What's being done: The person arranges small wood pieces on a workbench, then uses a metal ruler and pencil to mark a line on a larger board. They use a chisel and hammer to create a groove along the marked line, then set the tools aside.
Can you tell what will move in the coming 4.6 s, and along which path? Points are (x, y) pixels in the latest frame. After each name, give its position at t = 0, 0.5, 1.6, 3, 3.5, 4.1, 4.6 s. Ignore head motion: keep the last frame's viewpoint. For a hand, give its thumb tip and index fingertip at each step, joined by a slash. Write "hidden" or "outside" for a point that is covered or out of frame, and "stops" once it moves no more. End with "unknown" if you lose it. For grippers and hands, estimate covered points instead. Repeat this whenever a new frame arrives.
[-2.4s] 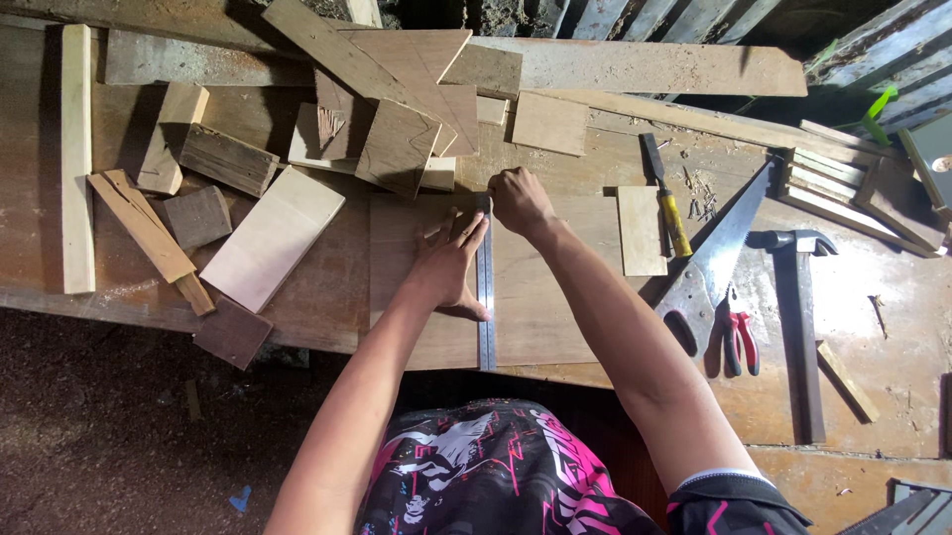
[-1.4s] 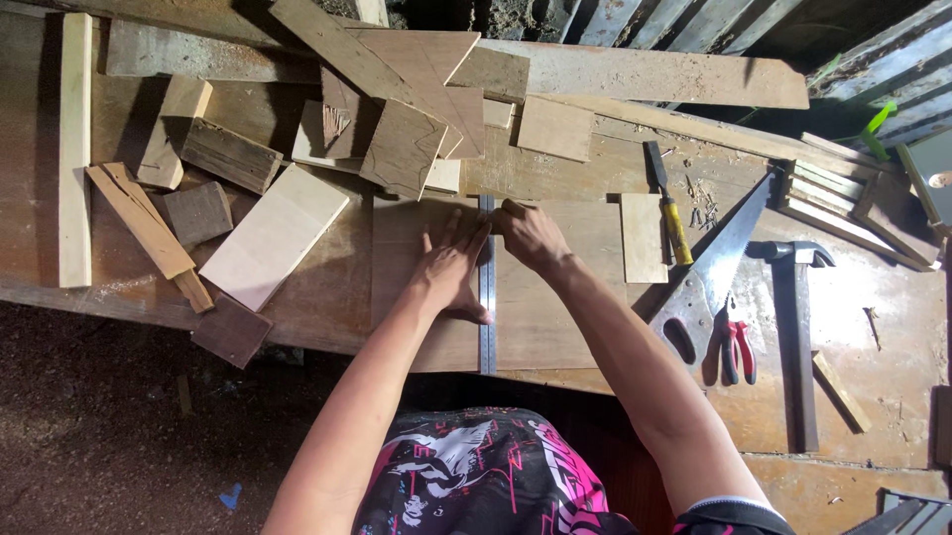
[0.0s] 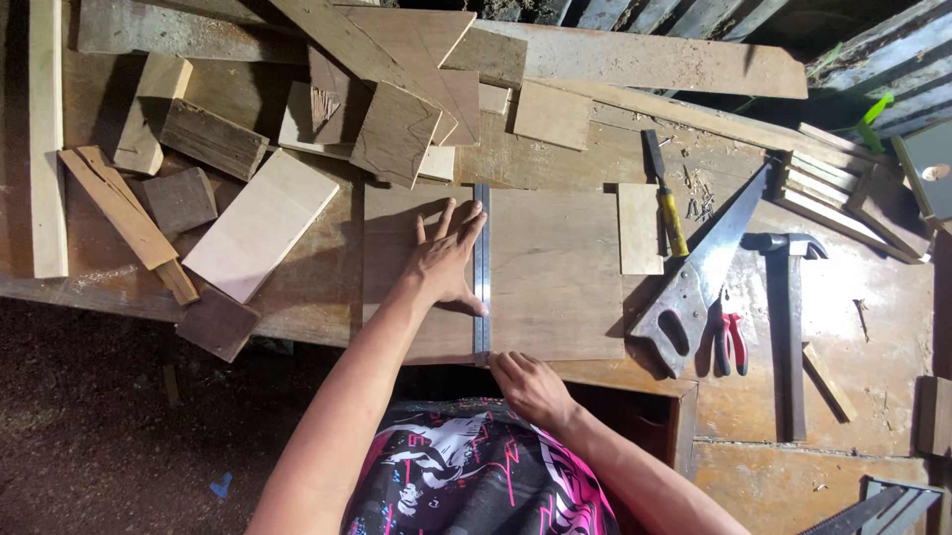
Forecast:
metal ruler: (482, 275) (482, 271) (490, 269) (665, 262) (670, 263) (669, 266) (641, 260)
hand saw with gray handle: (702, 275) (702, 275) (702, 275) (769, 265) (778, 264) (780, 264) (773, 256)
left hand: (481, 324)/(481, 212) (479, 320)/(477, 209) (495, 307)/(472, 229) (638, 309)/(634, 235) (639, 313)/(637, 239) (656, 265)/(659, 240) (677, 257)/(699, 231)
right hand: (503, 381)/(494, 358) (498, 396)/(494, 382) (547, 323)/(539, 349) (674, 320)/(677, 330) (679, 330)/(682, 337) (666, 336)/(695, 327) (657, 342)/(689, 318)

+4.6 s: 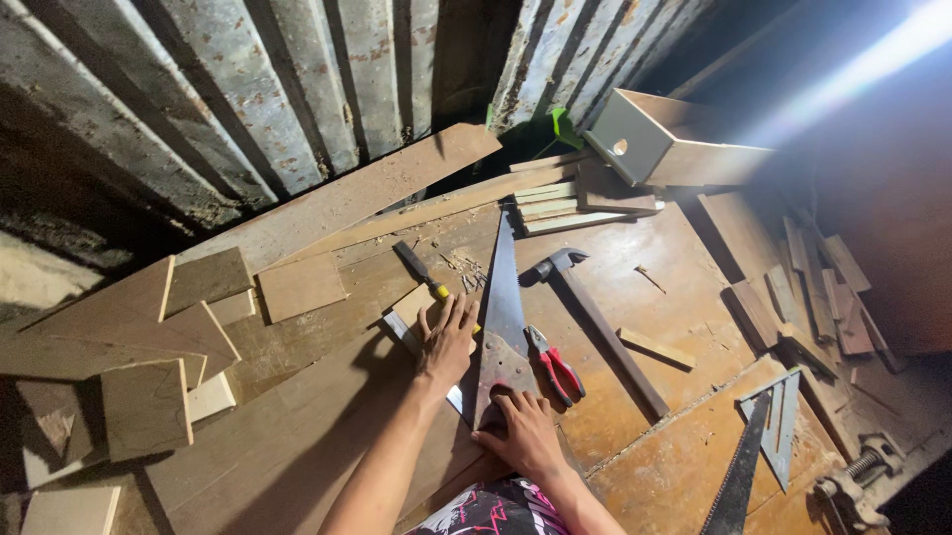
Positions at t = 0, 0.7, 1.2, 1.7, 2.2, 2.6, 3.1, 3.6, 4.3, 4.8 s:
large plywood board: (305, 446) (320, 453) (330, 421) (328, 446) (300, 475) (328, 458) (292, 482) (272, 479) (271, 482) (261, 477)
hand saw with gray handle: (503, 327) (530, 369) (545, 323) (395, 458) outside outside outside outside outside outside
left hand: (467, 338)/(472, 306) outside outside outside outside outside outside outside outside outside
right hand: (476, 438)/(496, 395) (525, 417)/(528, 392) (516, 373)/(517, 363) (437, 484)/(441, 475) (349, 534)/(359, 525) (282, 533)/(281, 512) (281, 508)/(264, 486) (292, 525)/(276, 510) (298, 530)/(287, 517) (308, 533)/(300, 519)

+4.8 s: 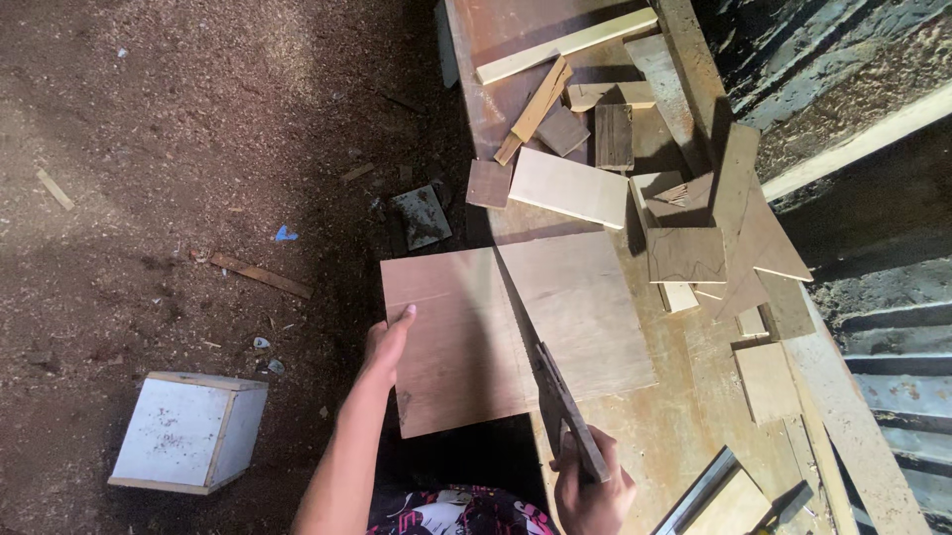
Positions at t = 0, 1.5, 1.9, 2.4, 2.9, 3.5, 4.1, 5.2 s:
large plywood board: (515, 330) (515, 324) (517, 322) (509, 329) (509, 338) (516, 333) (521, 336) (523, 400)
hand saw with gray handle: (541, 357) (543, 385) (550, 381) (549, 390) (553, 401) (556, 398) (564, 400) outside
left hand: (413, 308)/(410, 322) (409, 302)/(407, 314) (416, 307)/(408, 314) (443, 241)/(434, 257) (444, 251)/(438, 260) (448, 249)/(446, 265) (459, 248)/(454, 264) (595, 317)/(569, 315)
right hand: (571, 437)/(580, 428) (574, 469)/(584, 464) (578, 468)/(588, 464) (581, 474)/(590, 470) (587, 490)/(597, 483) (588, 502)/(600, 486) (590, 509)/(588, 501) outside

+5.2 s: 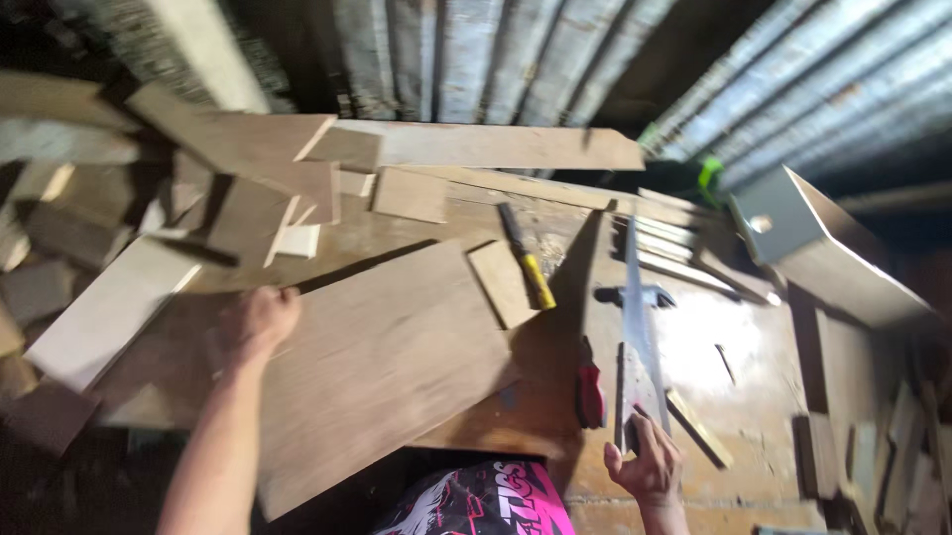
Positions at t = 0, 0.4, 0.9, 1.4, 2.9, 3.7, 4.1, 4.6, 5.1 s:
large plywood board: (379, 364) (358, 370) (347, 370) (347, 370) (347, 370) (324, 368) (321, 360) (373, 382) (370, 366)
metal ruler: (509, 397) (509, 397) (509, 397) (509, 397) (445, 296) (400, 232) stops
hand saw with gray handle: (632, 342) (637, 348) (618, 345) (598, 339) stops
chisel with yellow handle: (525, 257) (525, 257) (552, 263) (494, 226) (268, 235) (266, 240) (266, 235) (330, 254) (331, 237)
claw hammer: (652, 334) (652, 334) (652, 334) (667, 372) (471, 387) (449, 395) (435, 400) (492, 408) (496, 404)
left hand: (287, 292)/(278, 314) (360, 285)/(348, 280) (553, 317)/(572, 307) (482, 248)/(482, 222) (267, 244)/(260, 213) (274, 249)/(267, 219) (278, 248)/(277, 223) (347, 255)/(347, 246) (350, 207)/(351, 226)
right hand: (606, 437)/(631, 413) (605, 457)/(634, 426) (654, 416)/(662, 405) (648, 370)/(668, 370) (454, 381)/(472, 389) (434, 397)/(445, 366) (401, 393)/(425, 345) (457, 403)/(472, 355) (462, 401)/(477, 354)

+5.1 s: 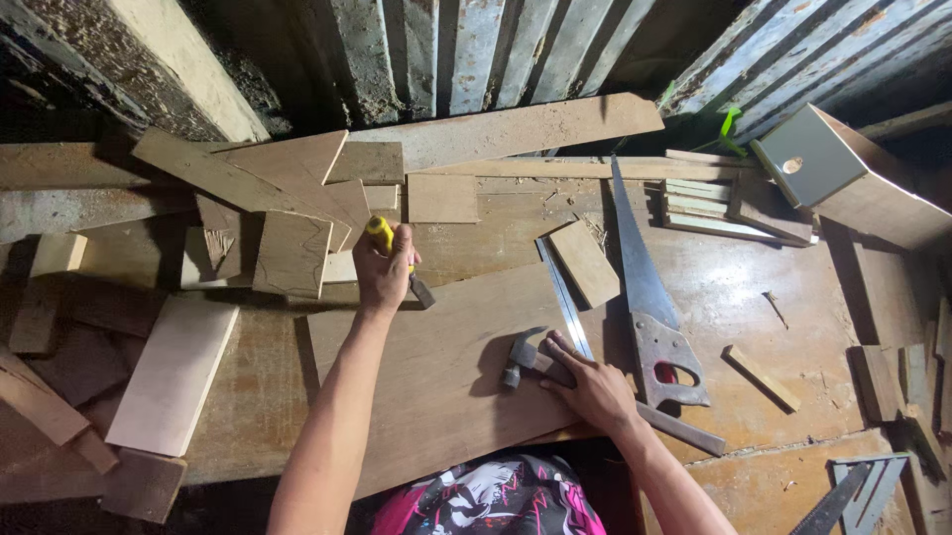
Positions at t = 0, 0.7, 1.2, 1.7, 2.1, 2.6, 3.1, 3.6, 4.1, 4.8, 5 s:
chisel with yellow handle: (399, 262) (355, 287) (351, 303) (350, 307) (350, 308) (350, 304) (350, 301) (360, 297) (377, 295) (371, 282) (363, 288)
left hand: (404, 226)/(407, 242) (271, 279)/(312, 276) (262, 313)/(304, 305) (263, 322)/(304, 311) (263, 324)/(302, 310) (265, 318)/(306, 309) (265, 319)/(305, 305) (312, 297)/(324, 289) (363, 295)/(358, 284) (357, 281)/(349, 267) (342, 289)/(333, 275)

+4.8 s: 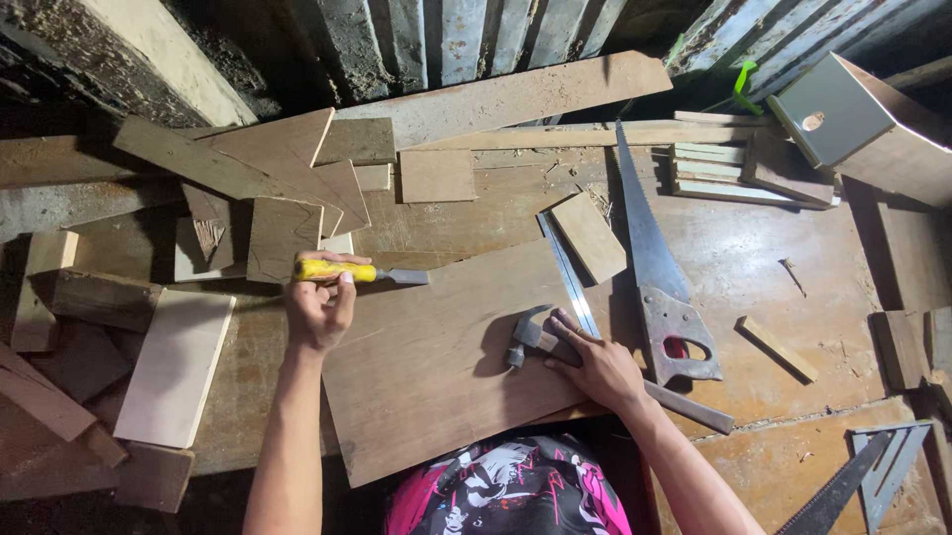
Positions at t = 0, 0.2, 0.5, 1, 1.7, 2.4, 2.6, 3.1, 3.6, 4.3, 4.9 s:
chisel with yellow handle: (364, 273) (357, 279) (351, 289) (344, 292) (353, 291) (348, 291) (349, 291) (351, 290) (362, 287) (396, 265) (413, 253)
claw hammer: (591, 363) (589, 361) (590, 360) (589, 360) (591, 361) (590, 359) (589, 360) (589, 360) (589, 360) (574, 308) (535, 257)
left hand: (350, 273)/(341, 258) (336, 281)/(326, 267) (325, 296)/(313, 282) (316, 299)/(302, 288) (329, 298)/(314, 286) (322, 298)/(307, 286) (322, 298)/(305, 287) (327, 297)/(312, 285) (346, 293)/(332, 280) (402, 269)/(394, 264) (421, 262)/(414, 254)
right hand: (548, 363)/(552, 317) (548, 363)/(552, 317) (548, 363)/(552, 316) (548, 362)/(552, 316) (550, 362)/(552, 315) (549, 363)/(552, 316) (549, 362)/(552, 316) (548, 363)/(551, 317) (549, 363)/(552, 317) (544, 311)/(574, 310) (491, 263)/(504, 237)

